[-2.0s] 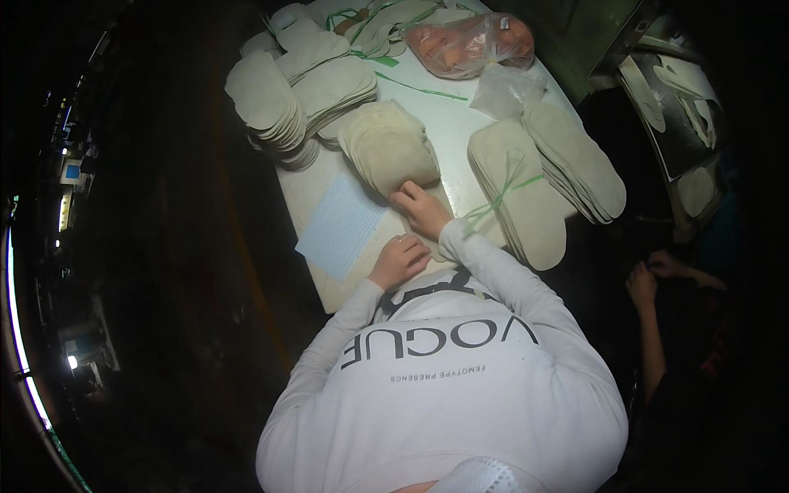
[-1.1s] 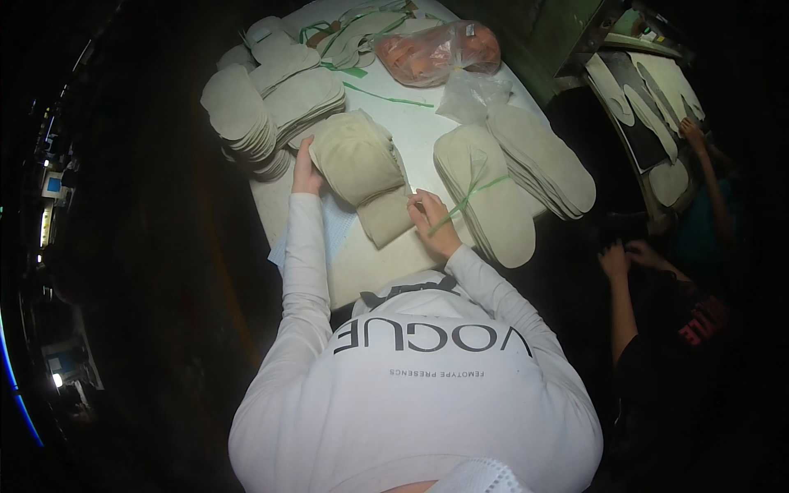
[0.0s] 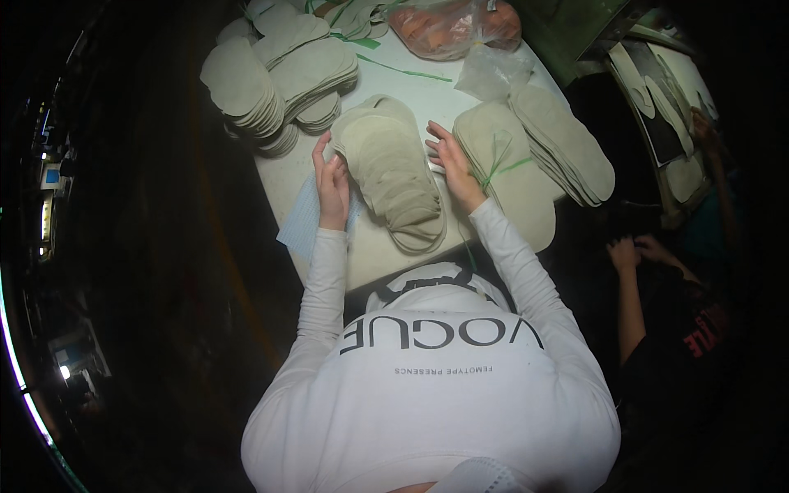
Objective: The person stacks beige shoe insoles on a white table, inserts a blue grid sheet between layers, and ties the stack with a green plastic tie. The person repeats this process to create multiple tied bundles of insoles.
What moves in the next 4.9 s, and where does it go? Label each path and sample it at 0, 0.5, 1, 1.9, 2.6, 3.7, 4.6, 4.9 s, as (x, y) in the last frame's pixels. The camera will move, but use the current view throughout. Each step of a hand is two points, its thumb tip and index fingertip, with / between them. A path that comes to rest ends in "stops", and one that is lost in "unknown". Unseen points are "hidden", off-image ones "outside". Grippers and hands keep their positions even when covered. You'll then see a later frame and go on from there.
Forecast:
stack of beige insoles: (390, 173) (393, 174) (403, 170) (407, 190) (408, 176) stops
single beige insole: (387, 158) (390, 161) (395, 146) (464, 145) (410, 172) stops
left hand: (338, 159)/(327, 135) (382, 239)/(364, 196) (393, 192)/(371, 173) (378, 123)/(377, 108) (387, 117)/(382, 102) (356, 116)/(361, 115) (391, 147)/(360, 116) (410, 163)/(400, 132)
right hand: (443, 140)/(429, 125) (457, 152)/(430, 144) (451, 169)/(444, 153) (535, 167)/(547, 145) (454, 208)/(466, 181) (445, 234)/(434, 227) (405, 99)/(415, 74) (405, 89)/(408, 83)

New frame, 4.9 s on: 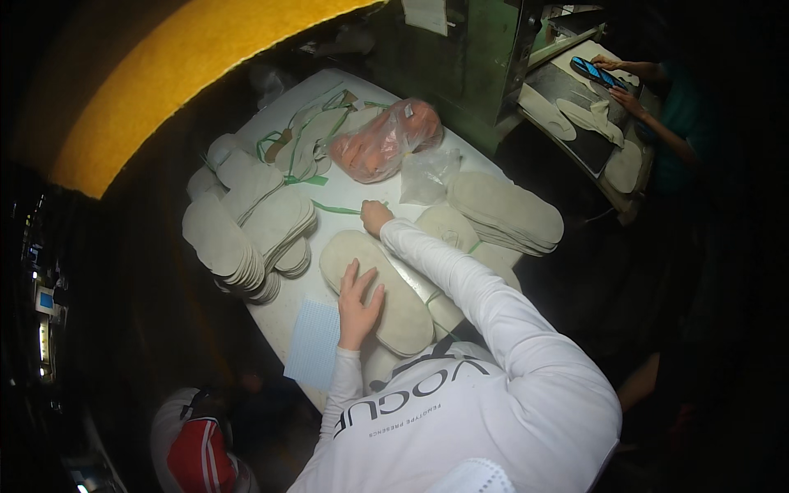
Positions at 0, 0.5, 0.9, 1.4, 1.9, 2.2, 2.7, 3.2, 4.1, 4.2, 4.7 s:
green plastic tie: (351, 212) (384, 227) (393, 240) (394, 242) (394, 240) (395, 239) (395, 240) (392, 239) (439, 271) (449, 271) (440, 272)
left hand: (380, 285)/(365, 260) (371, 226)/(376, 219) (389, 239)/(387, 240) (389, 241)/(387, 242) (391, 243)/(389, 240) (392, 243)/(389, 239) (391, 244)/(389, 242) (390, 245)/(388, 242) (441, 291)/(439, 288) (439, 288)/(439, 287) (428, 277)/(427, 279)
right hand: (359, 215)/(361, 209) (389, 237)/(389, 244) (426, 241)/(428, 241) (433, 240)/(433, 239) (432, 241)/(433, 240) (433, 241)/(433, 241) (433, 242)/(434, 241) (435, 242)/(435, 240) (448, 288)/(451, 286) stops

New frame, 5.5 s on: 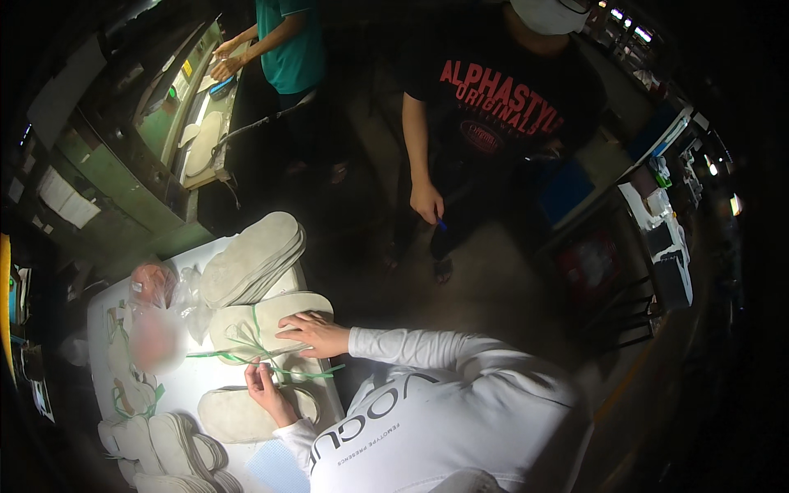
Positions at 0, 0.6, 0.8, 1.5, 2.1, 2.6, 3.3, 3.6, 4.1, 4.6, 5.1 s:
green plastic tie: (255, 362) (248, 366) (249, 368) (250, 366) (248, 367) (251, 362) (267, 343) (260, 356) (218, 374) (152, 357) (189, 355)
left hand: (262, 365)/(256, 361) (253, 367)/(252, 360) (255, 367)/(254, 360) (259, 365)/(260, 360) (257, 365)/(256, 360) (271, 364)/(260, 355) (283, 350)/(283, 347) (275, 353)/(279, 354) (215, 427)/(218, 423) unknown

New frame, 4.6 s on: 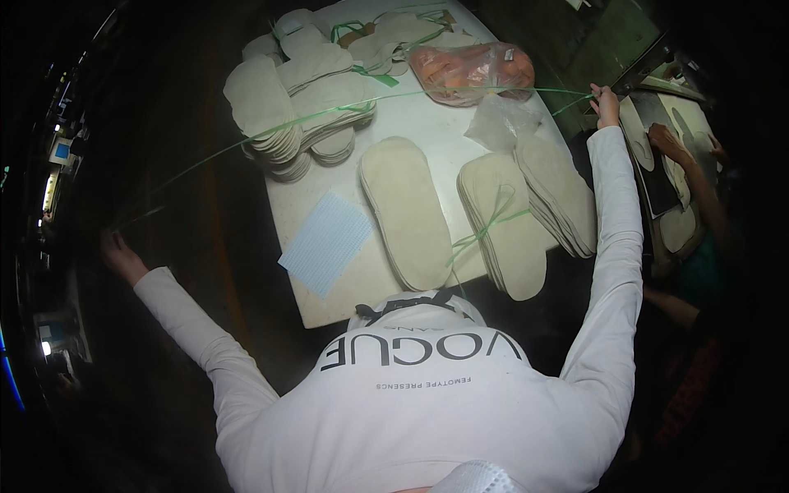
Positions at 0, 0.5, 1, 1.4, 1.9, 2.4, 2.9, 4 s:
green plastic tie: (469, 91) (476, 137) (513, 157) (455, 198) (496, 177) (543, 92) (575, 167) (508, 166)
green plastic tie strand: (228, 150) (219, 219) (195, 249) (490, 84) (488, 108) (372, 19) (383, 23) (427, 46)
left hand: (106, 237)/(108, 227) (79, 270)/(76, 276) (40, 211)/(43, 204) outside/(530, 18) (496, 119)/(500, 99) outside outside (342, 97)/(331, 123)
right hand: (599, 84)/(593, 84) (595, 122)/(601, 124) (623, 152)/(626, 152) (483, 118)/(431, 90) (514, 110)/(503, 120) (610, 190)/(604, 185) (608, 292)/(606, 286) (633, 248)/(624, 244)

